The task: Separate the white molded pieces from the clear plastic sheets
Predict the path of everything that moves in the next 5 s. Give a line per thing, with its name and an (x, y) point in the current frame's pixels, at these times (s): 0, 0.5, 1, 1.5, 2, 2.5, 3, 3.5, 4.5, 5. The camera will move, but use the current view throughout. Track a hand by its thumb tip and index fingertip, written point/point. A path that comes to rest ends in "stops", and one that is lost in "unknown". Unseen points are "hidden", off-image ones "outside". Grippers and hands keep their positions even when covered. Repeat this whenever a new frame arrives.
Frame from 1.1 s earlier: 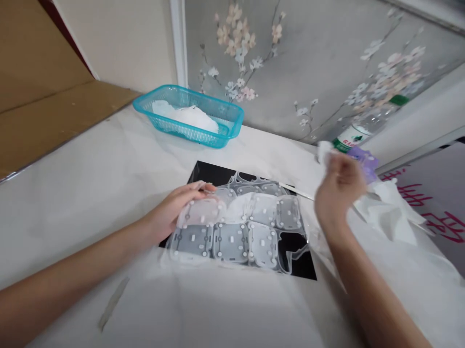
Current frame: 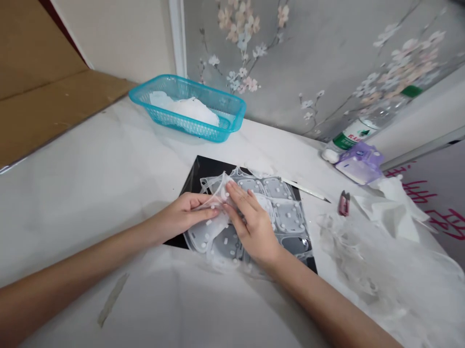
translucent molded plastic sheet: (243, 224) (243, 230) (243, 227) (244, 226) (252, 213) (259, 213) (264, 214) (271, 220) (248, 222) (243, 219)
white molded piece: (222, 193) (268, 180) (354, 146) hidden hidden hidden hidden hidden hidden hidden
white molded piece: hidden hidden hidden hidden hidden hidden (226, 204) (287, 177) hidden hidden
left hand: (222, 212)/(229, 211) (221, 210)/(229, 205) (218, 219)/(228, 216) (218, 196)/(216, 217) (213, 192)/(226, 194) (219, 203)/(220, 201) (225, 214)/(223, 212) (208, 209)/(196, 212) (194, 206)/(190, 207) (175, 187)/(180, 200)
right hand: (228, 209)/(221, 186) (286, 169)/(273, 180) (420, 143)/(399, 170) (256, 183)/(250, 172) (215, 236)/(200, 218) (233, 210)/(223, 192) (223, 216)/(220, 208) (300, 167)/(291, 173) (291, 171)/(288, 161) (229, 212)/(229, 206)

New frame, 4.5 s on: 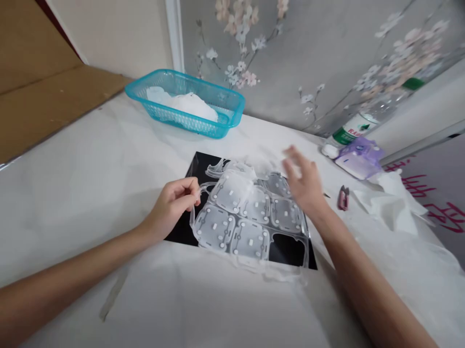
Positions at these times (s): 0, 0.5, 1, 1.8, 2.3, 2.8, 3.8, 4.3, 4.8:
translucent molded plastic sheet: (247, 217) (242, 215) (240, 217) (243, 218) (248, 219) (244, 229) (249, 211) (266, 211) (257, 209)
white molded piece: hidden hidden hidden (259, 200) (320, 161) hidden hidden hidden hidden
white molded piece: hidden hidden hidden hidden hidden hidden (241, 201) (302, 169) hidden
left hand: (194, 202)/(189, 204) (174, 183)/(179, 197) (221, 209)/(224, 200) (230, 217)/(224, 219) (227, 213)/(214, 218) (227, 213)/(222, 216) (226, 207)/(226, 214) (225, 209)/(225, 218) (220, 193)/(217, 203)
right hand: (290, 167)/(287, 156) (229, 208)/(228, 202) (234, 202)/(231, 197) (258, 192)/(251, 195) (344, 154)/(333, 167) unknown

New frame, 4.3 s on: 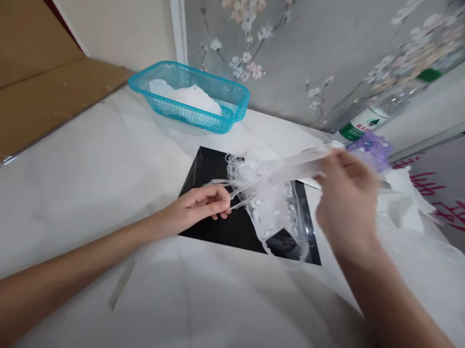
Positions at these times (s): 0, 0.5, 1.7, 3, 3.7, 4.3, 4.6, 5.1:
translucent molded plastic sheet: (270, 205) (261, 203) (257, 193) (273, 189) (268, 198) (253, 201) (243, 196) (240, 189)
white molded piece: hidden hidden (250, 185) (355, 146) (370, 162) (356, 134) hidden hidden
left hand: (229, 202)/(228, 212) (224, 186)/(221, 197) (234, 209)/(233, 197) (232, 210)/(221, 220) (227, 240)/(210, 242) (222, 240)/(214, 246) (216, 203)/(204, 215) (191, 176)/(198, 180)
right hand: (311, 155)/(305, 166) (318, 152)/(308, 148) (261, 179)/(256, 185) (376, 140)/(372, 144) (366, 148)/(362, 149) (386, 141)/(345, 127) (236, 198)/(233, 187) (245, 204)/(239, 209)

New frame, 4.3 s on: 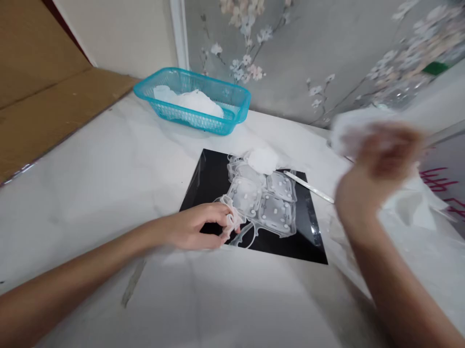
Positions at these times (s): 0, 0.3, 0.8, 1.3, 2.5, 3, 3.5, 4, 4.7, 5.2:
translucent molded plastic sheet: (258, 201) (248, 197) (245, 189) (250, 194) (243, 198) (241, 186) (240, 184) (240, 187) (245, 188) (245, 194)
white molded piece: hidden hidden hidden hidden hidden hidden hidden (239, 199) (313, 168) (358, 133)
left hand: (228, 239)/(221, 245) (222, 204)/(210, 216) (197, 178)/(204, 182) (236, 206)/(236, 222) (213, 189)/(214, 202) (190, 150)/(195, 163) (169, 124)/(182, 159) (246, 219)/(244, 230) (236, 217)/(229, 234) (235, 241)/(222, 254)
right hand: (391, 139)/(349, 125) (241, 198)/(238, 187) (250, 204)/(244, 209) (241, 209)/(235, 203) (251, 195)/(253, 191) (252, 197)/(247, 195) (264, 186)/(258, 192) (246, 216)/(238, 206) (330, 155)/(330, 161) (362, 142)/(352, 131)

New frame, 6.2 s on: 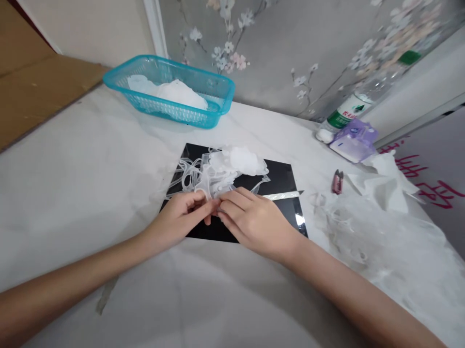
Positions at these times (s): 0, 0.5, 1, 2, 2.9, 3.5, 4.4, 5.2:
translucent molded plastic sheet: (212, 178) (219, 187) (214, 183) (209, 190) (219, 192) (228, 196) (220, 216) (233, 192)
white pen-shaped tool: (283, 195) (292, 202) (304, 202) stops
left hand: (219, 201)/(207, 220) (217, 198)/(209, 198) (221, 202)/(219, 210) (203, 236)/(194, 237) (205, 202)/(197, 211) (213, 218)/(221, 216) (218, 196)/(224, 203) (185, 165)/(177, 170)
right hand: (224, 213)/(221, 214) (302, 197)/(296, 200) (232, 201)/(230, 210) (314, 131)/(305, 134) (296, 165)/(297, 176) (361, 149)/(357, 169) (234, 203)/(228, 195) (258, 170)/(244, 182)

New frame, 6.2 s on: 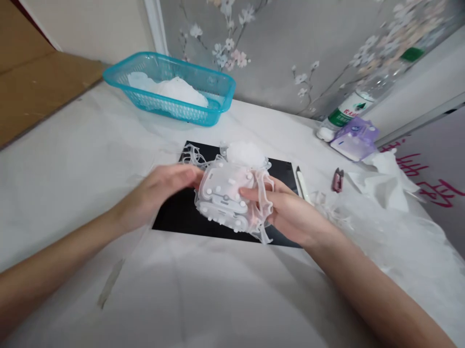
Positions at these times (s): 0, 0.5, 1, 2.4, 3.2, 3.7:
translucent molded plastic sheet: (230, 196) (218, 196) (216, 201) (212, 201) (223, 211) (209, 215)
left hand: (197, 175)/(208, 185) (217, 196)/(217, 198) (226, 212)/(225, 216) (189, 209)/(193, 211) (191, 165)/(201, 201) (223, 205)/(223, 206)
right hand: (241, 194)/(244, 191) (263, 168)/(267, 176) (235, 202)/(229, 207) (238, 193)/(236, 170) (250, 184)/(254, 179) (229, 205)/(222, 193)

